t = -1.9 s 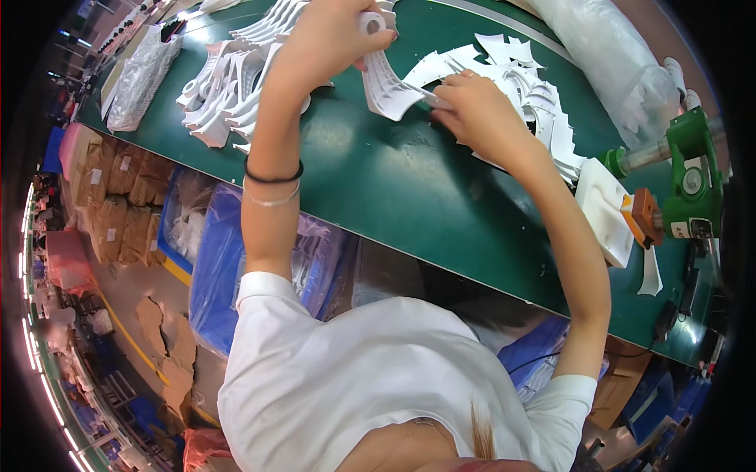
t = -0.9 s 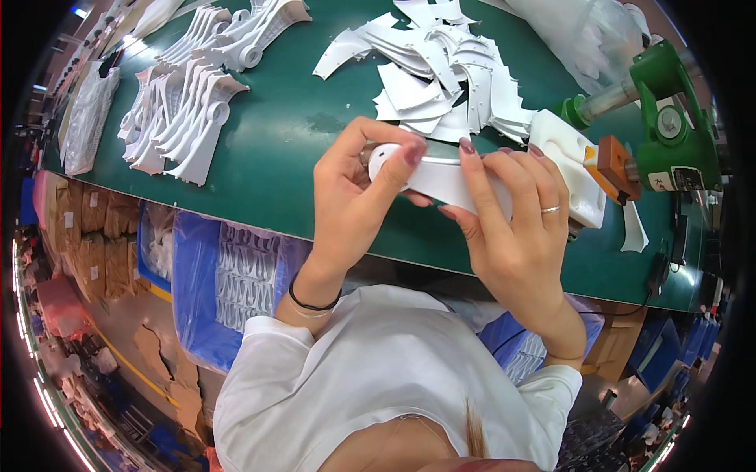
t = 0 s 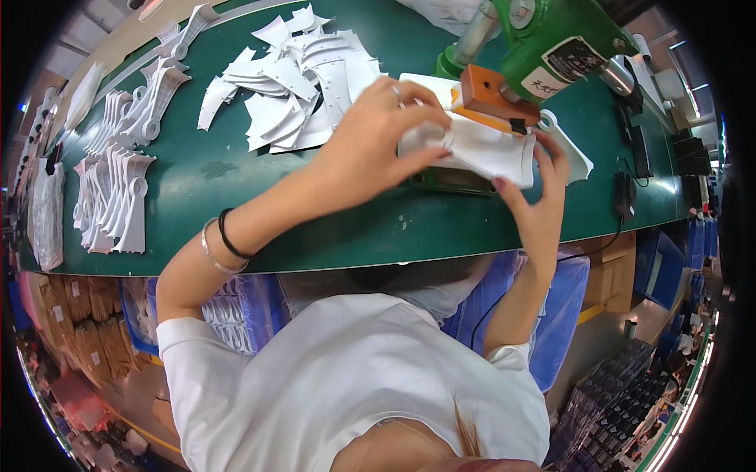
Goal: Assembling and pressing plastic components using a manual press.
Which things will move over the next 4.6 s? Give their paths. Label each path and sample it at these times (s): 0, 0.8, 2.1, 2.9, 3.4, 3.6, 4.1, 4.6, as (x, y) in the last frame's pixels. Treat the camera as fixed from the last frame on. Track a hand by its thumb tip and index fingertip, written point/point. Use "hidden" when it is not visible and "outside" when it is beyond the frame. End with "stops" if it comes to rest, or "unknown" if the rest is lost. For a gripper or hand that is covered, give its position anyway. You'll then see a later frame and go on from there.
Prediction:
white ribbed plastic bracket with ring end: (463, 144) (452, 125) (470, 158) (568, 120) (561, 137) (556, 147) stops
white curved plastic cover plate: (487, 151) (480, 136) (510, 170) (558, 116) (556, 134) hidden hidden hidden
white ribbed plastic bracket with ring end: (193, 28) (193, 28) (193, 28) (193, 28) (193, 28) (193, 28) (204, 18) (233, 16)
metal lever of green hand press: hidden (582, 6) (625, 37) hidden hidden hidden hidden hidden
left hand: (436, 152)/(448, 122) (424, 131)/(434, 92) (437, 173)/(454, 127) (396, 242)/(440, 234) (203, 136)/(210, 112) (166, 101)/(163, 86) (196, 29)/(195, 24) (217, 28)/(214, 20)

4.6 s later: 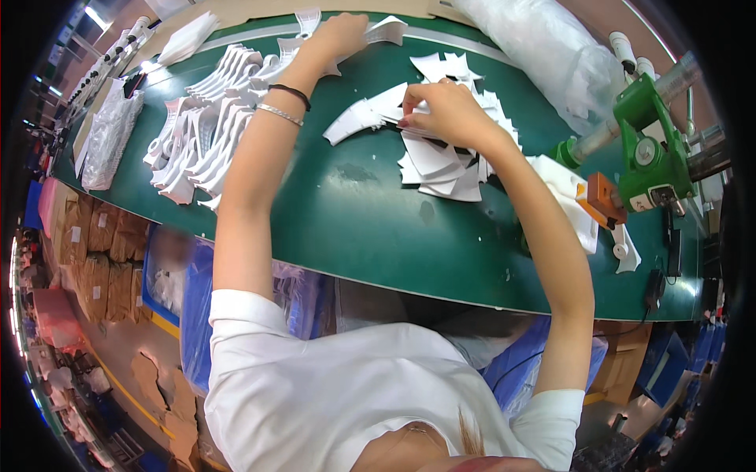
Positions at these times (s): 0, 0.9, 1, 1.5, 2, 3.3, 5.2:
white ribbed plastic bracket with ring end: (376, 33) (456, 161) (456, 167) (469, 182) (487, 202) (511, 224) (572, 203)
white curved plastic cover plate: (419, 122) (472, 169) (473, 174) (485, 188) (511, 214) (530, 234) (581, 215)
left hand: (359, 39)/(356, 29) (450, 124)/(460, 150) (459, 152)/(463, 158) (464, 193)/(467, 170) (483, 195)/(480, 188) (486, 220)/(485, 208) (553, 204)/(556, 176)
right hand: (410, 124)/(411, 108) (492, 192)/(490, 175) (498, 197)/(496, 181) (502, 210)/(500, 198) (510, 220)/(508, 211) (520, 256)/(553, 231) unknown

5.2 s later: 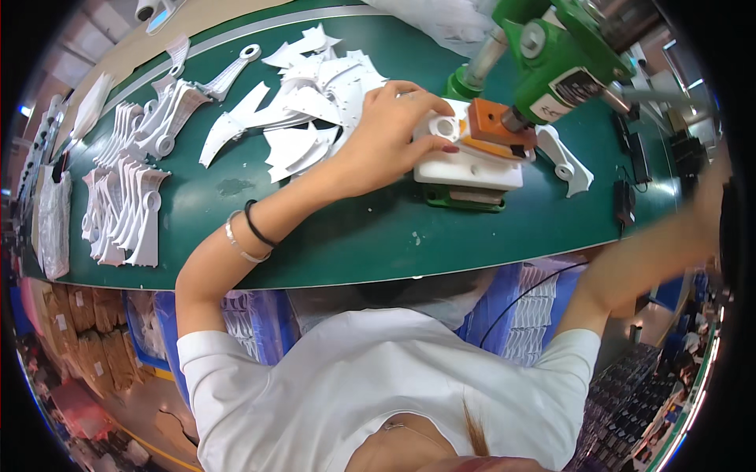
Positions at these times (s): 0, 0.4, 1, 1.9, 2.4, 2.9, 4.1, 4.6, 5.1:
white ribbed plastic bracket with ring end: (475, 139) (521, 224) (559, 165) (569, 167) stops
white curved plastic cover plate: (491, 150) (540, 227) (557, 170) hidden hidden hidden hidden hidden hidden
white ribbed plastic bracket with ring end: (178, 55) (178, 55) (178, 55) (186, 23) (341, 97) (373, 111) (479, 136) (462, 141) (496, 186)
white curved plastic cover plate: hidden hidden hidden (286, 39) (356, 117) (376, 135) (497, 146) (480, 151) (517, 186)
left hand: (449, 147)/(445, 115) (467, 239)/(498, 204) (255, 95)/(255, 74) (196, 31)/(183, 35) (326, 139)/(335, 110) (346, 149)/(345, 121) (472, 153)/(469, 124) (436, 150)/(437, 119) (468, 213)/(477, 165)

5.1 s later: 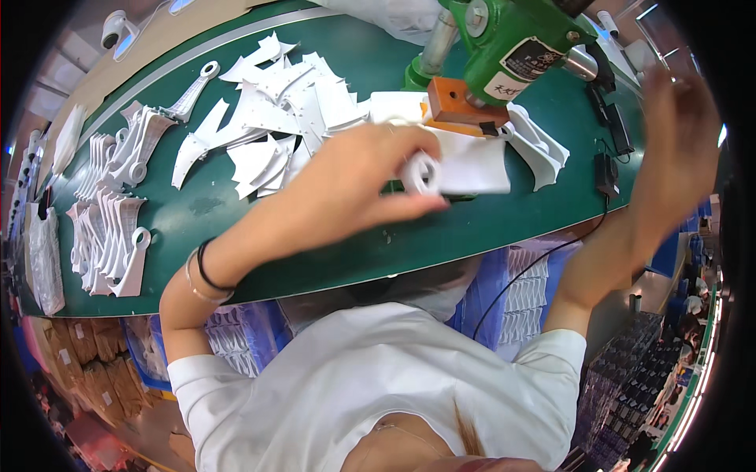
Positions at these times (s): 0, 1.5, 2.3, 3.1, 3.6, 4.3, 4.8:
white ribbed plastic bracket with ring end: (534, 151) (534, 151) (534, 151) (559, 146) (558, 350) (532, 343) (532, 342)
white ribbed plastic bracket with ring end: (543, 144) (543, 144) (543, 144) (567, 149) (564, 350) (535, 343) (536, 340)
white ribbed plastic bracket with ring end: (455, 172) (507, 106) (515, 105) (531, 116) (600, 347) (564, 341) (558, 336)
white curved plastic cover plate: (476, 169) (496, 105) (507, 98) hidden hidden hidden hidden
white plastic bracket with fitted cover: (535, 163) (535, 163) (535, 163) (548, 139) (554, 351) (536, 343) (536, 342)
left hand: (428, 203)/(431, 153) (328, 201)/(346, 194) (329, 202)/(347, 198) (386, 270)/(389, 263) (460, 240)/(478, 213) (472, 231)/(481, 210) (473, 228)/(484, 209)

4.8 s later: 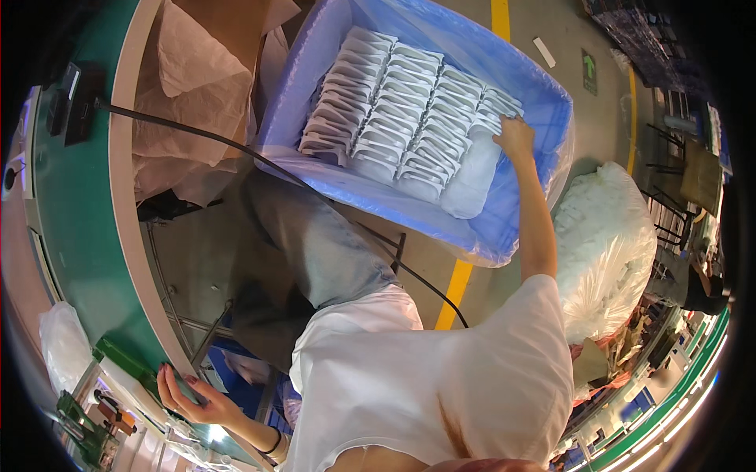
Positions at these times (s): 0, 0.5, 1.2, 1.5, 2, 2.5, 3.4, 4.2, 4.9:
right hand: (502, 135)/(504, 124) (496, 134)/(497, 119) (493, 135)/(489, 112) (454, 138)/(451, 115) (440, 134)/(441, 116) (433, 135)/(439, 114) (495, 132)/(495, 120) (509, 124)/(504, 117) (502, 120)/(502, 120)

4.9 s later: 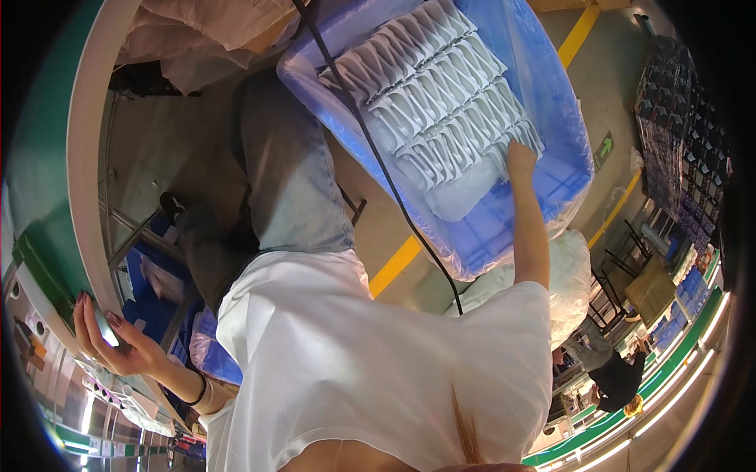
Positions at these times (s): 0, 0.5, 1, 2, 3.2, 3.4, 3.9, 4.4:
right hand: (515, 148)/(514, 148) (516, 154)/(515, 144) (516, 154)/(517, 149) (509, 168)/(509, 161) (502, 168)/(503, 155) (512, 165)/(512, 155) (523, 160)/(522, 149) (517, 159)/(517, 148)

